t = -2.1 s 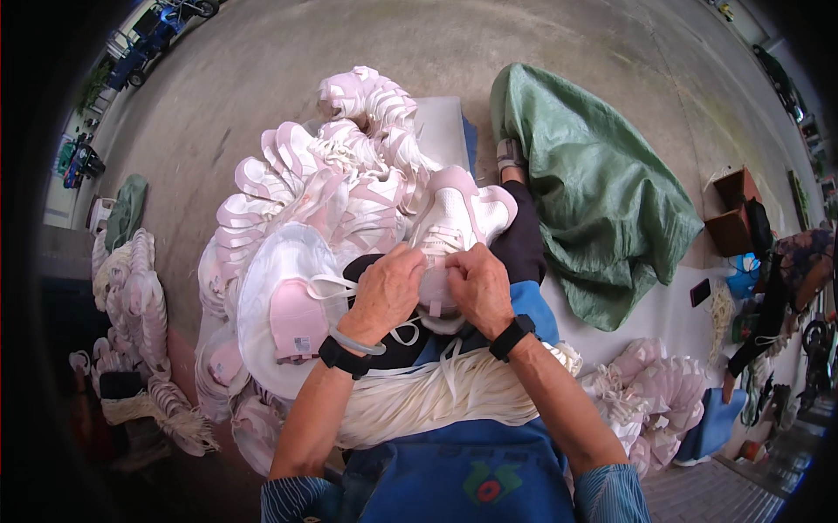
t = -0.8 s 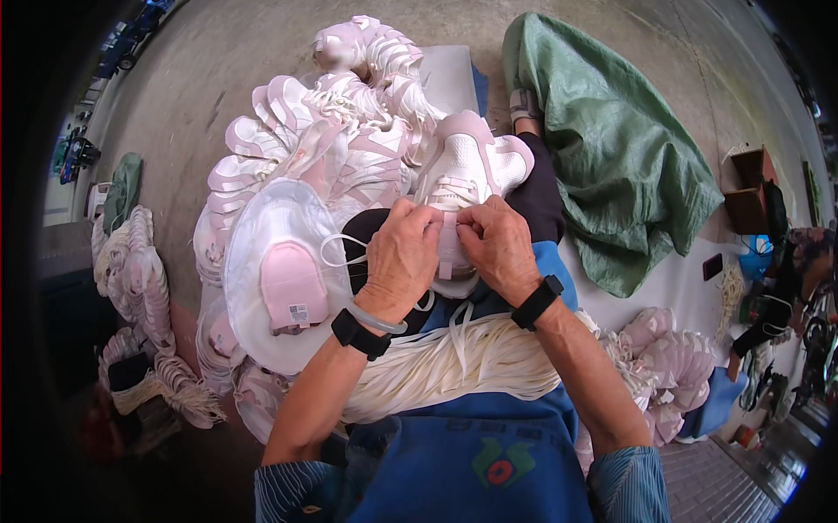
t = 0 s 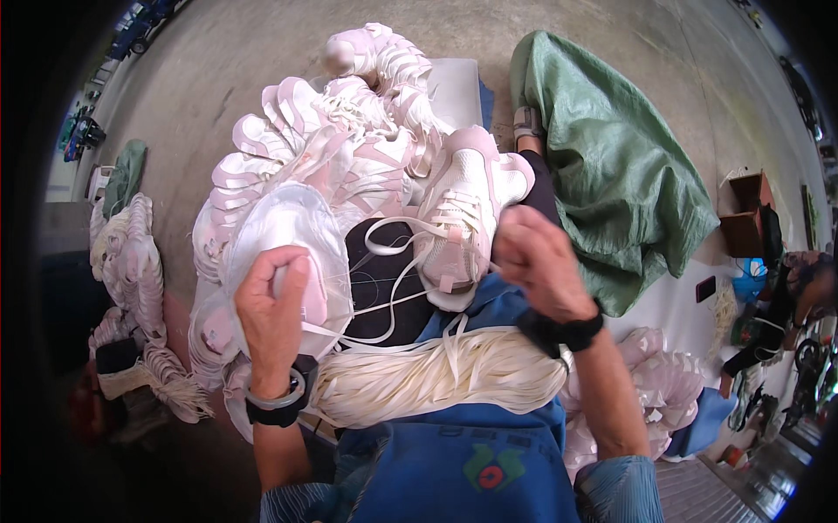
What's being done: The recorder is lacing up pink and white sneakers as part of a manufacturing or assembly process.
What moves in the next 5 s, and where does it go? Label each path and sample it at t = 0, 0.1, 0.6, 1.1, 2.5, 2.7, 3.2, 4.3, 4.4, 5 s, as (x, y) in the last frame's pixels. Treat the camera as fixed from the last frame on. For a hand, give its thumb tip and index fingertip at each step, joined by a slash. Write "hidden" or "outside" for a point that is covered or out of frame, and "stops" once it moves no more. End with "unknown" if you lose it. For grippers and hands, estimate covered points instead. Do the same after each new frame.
pink and white sneaker upper with lacing: (465, 216) (465, 216) (465, 216) (468, 213) (467, 198) (470, 199) (466, 203) stops
left hand: (295, 262)/(299, 257) (268, 263)/(274, 256) (361, 261)/(365, 249) (427, 242)/(424, 233) (441, 234)/(447, 220) (445, 233)/(448, 221) (426, 222)/(443, 211) (445, 234)/(453, 223) (445, 232)/(450, 221) (444, 231)/(432, 242)
right hand: (517, 227)/(512, 241) (577, 243)/(574, 251) (656, 246)/(650, 252) (486, 257)/(490, 245) (477, 255)/(476, 243) (493, 225)/(498, 217) (491, 228)/(496, 219) (487, 244)/(488, 235) (487, 243)/(489, 235) (491, 243)/(493, 217)

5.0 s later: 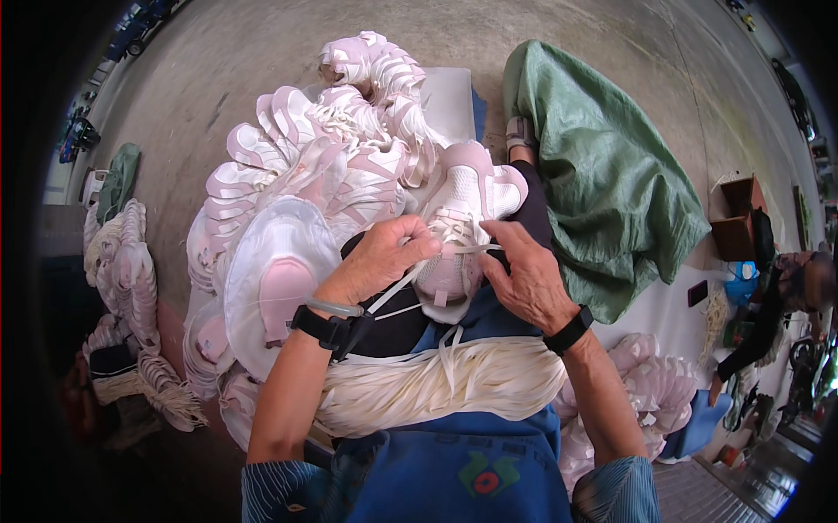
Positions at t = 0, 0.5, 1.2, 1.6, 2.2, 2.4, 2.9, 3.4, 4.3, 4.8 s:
left hand: (438, 245)/(426, 256) (436, 255)/(427, 252) (412, 277)/(408, 257) (392, 253)/(387, 246) (405, 264)/(405, 260) (404, 252)/(400, 248) (407, 245)/(407, 247) (410, 244)/(407, 244) (426, 250)/(421, 243) (418, 258)/(419, 238)
right hand: (485, 257)/(486, 231) (573, 254)/(570, 251) (488, 269)/(488, 251) (504, 270)/(497, 256) (495, 277)/(493, 266) (504, 287)/(506, 279) (489, 265)/(491, 263) (485, 261)/(491, 263) (476, 262)/(487, 256) (480, 271)/(490, 266)

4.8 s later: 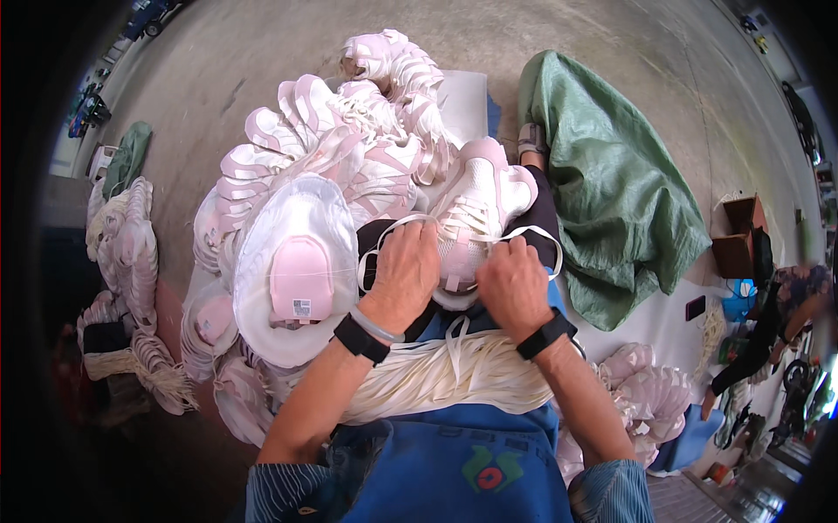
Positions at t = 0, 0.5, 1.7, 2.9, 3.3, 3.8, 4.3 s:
left hand: (431, 248)/(433, 228) (439, 245)/(447, 233) (481, 403)/(475, 394) (444, 328)/(447, 349) (408, 315)/(414, 309) (441, 348)/(437, 342) (456, 357)/(454, 349)
right hand: (489, 265)/(499, 260) (493, 265)/(496, 253) (467, 336)/(464, 333) (468, 323)/(466, 315) (440, 327)/(441, 304) (449, 314)/(452, 306) (455, 313)/(461, 309)

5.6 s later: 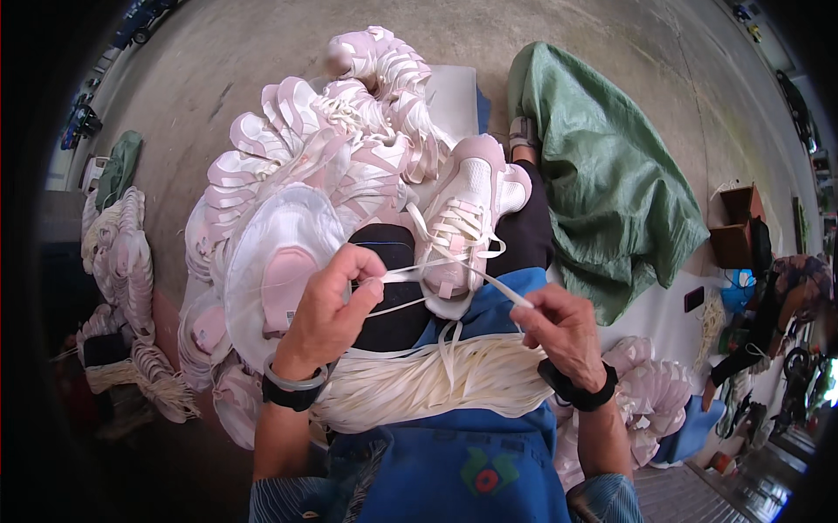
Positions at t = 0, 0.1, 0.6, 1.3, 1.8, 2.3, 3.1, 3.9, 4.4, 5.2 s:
white flat shoelace: (458, 234) (459, 235) (455, 236) (456, 231) (456, 235) (453, 234) (455, 232) (457, 227) (454, 230) (441, 227)
left hand: (371, 283)/(376, 270) (380, 290)/(384, 272) (391, 280)/(393, 280) (402, 267)/(400, 265) (406, 254)/(403, 254) (405, 249)/(402, 251) (407, 242)/(405, 240) (421, 248)/(422, 243) (421, 275)/(415, 252) (406, 278)/(416, 257)
right hand: (515, 313)/(521, 316) (519, 315)/(525, 317) (542, 308)/(543, 301) (578, 262)/(565, 248) (524, 299)/(519, 293) (493, 270)/(495, 270) (491, 264)/(495, 267) (484, 266)/(489, 267) (489, 269)/(495, 272) (463, 266)/(466, 261)

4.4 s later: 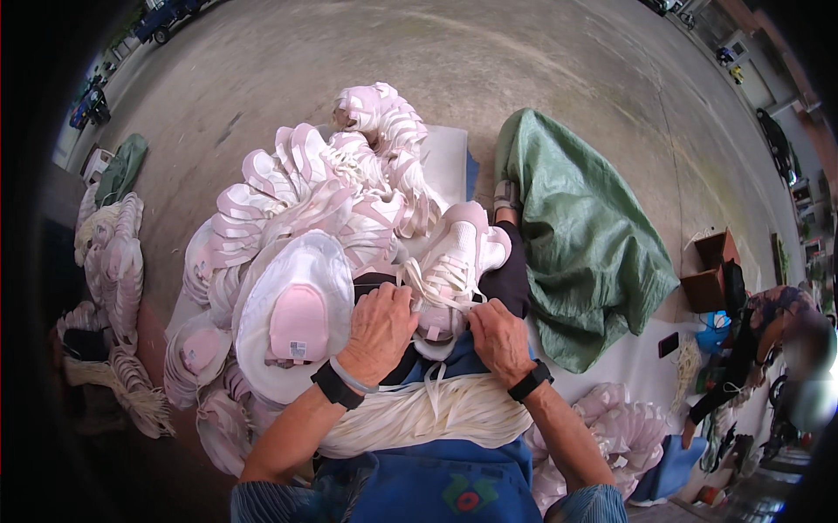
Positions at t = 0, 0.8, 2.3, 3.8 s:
pink and white sneaker upper with lacing: (453, 272) (449, 265) (462, 259) (464, 259)
white flat shoelace: (444, 281) (452, 284) (472, 283) hidden
left hand: (413, 318)/(409, 298) (399, 321)/(409, 303) (445, 311)/(447, 300) (456, 269)/(452, 282)
right hand: (472, 316)/(477, 318) (449, 313)/(452, 309) (446, 315)/(454, 309) (430, 309)/(439, 299)

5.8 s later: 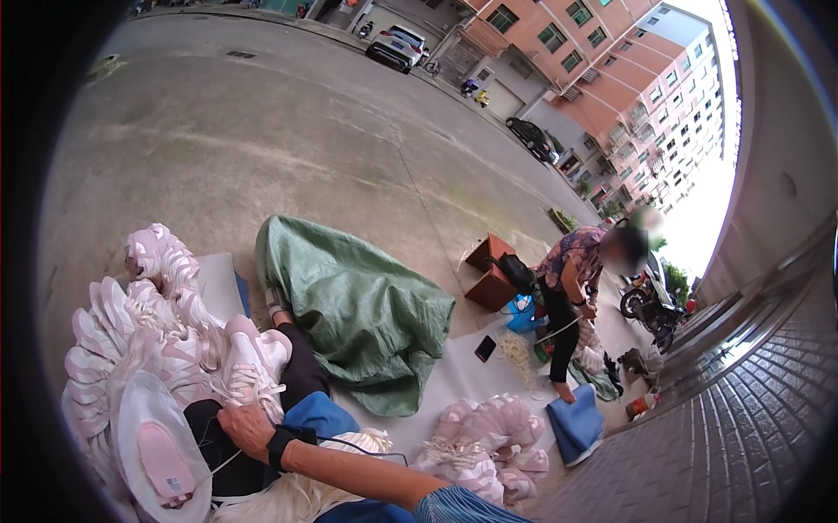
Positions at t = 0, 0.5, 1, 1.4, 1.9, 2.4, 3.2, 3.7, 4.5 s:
pink and white sneaker upper with lacing: (253, 369) (253, 368) (251, 378) (249, 379) (250, 389) (245, 398) hidden hidden hidden
pink and white sneaker upper without lacing: (160, 451) (160, 451) (160, 451) (160, 451) (160, 451) (153, 461) (261, 390) (259, 381) (244, 398)
right hand: (231, 422)/(226, 414) (230, 416)/(225, 410) (261, 369)/(269, 377) (275, 379)/(284, 374) (285, 376)/(279, 387) (230, 467)/(223, 466) (273, 380)/(275, 401) (268, 379)/(276, 392) (261, 378)/(258, 373)

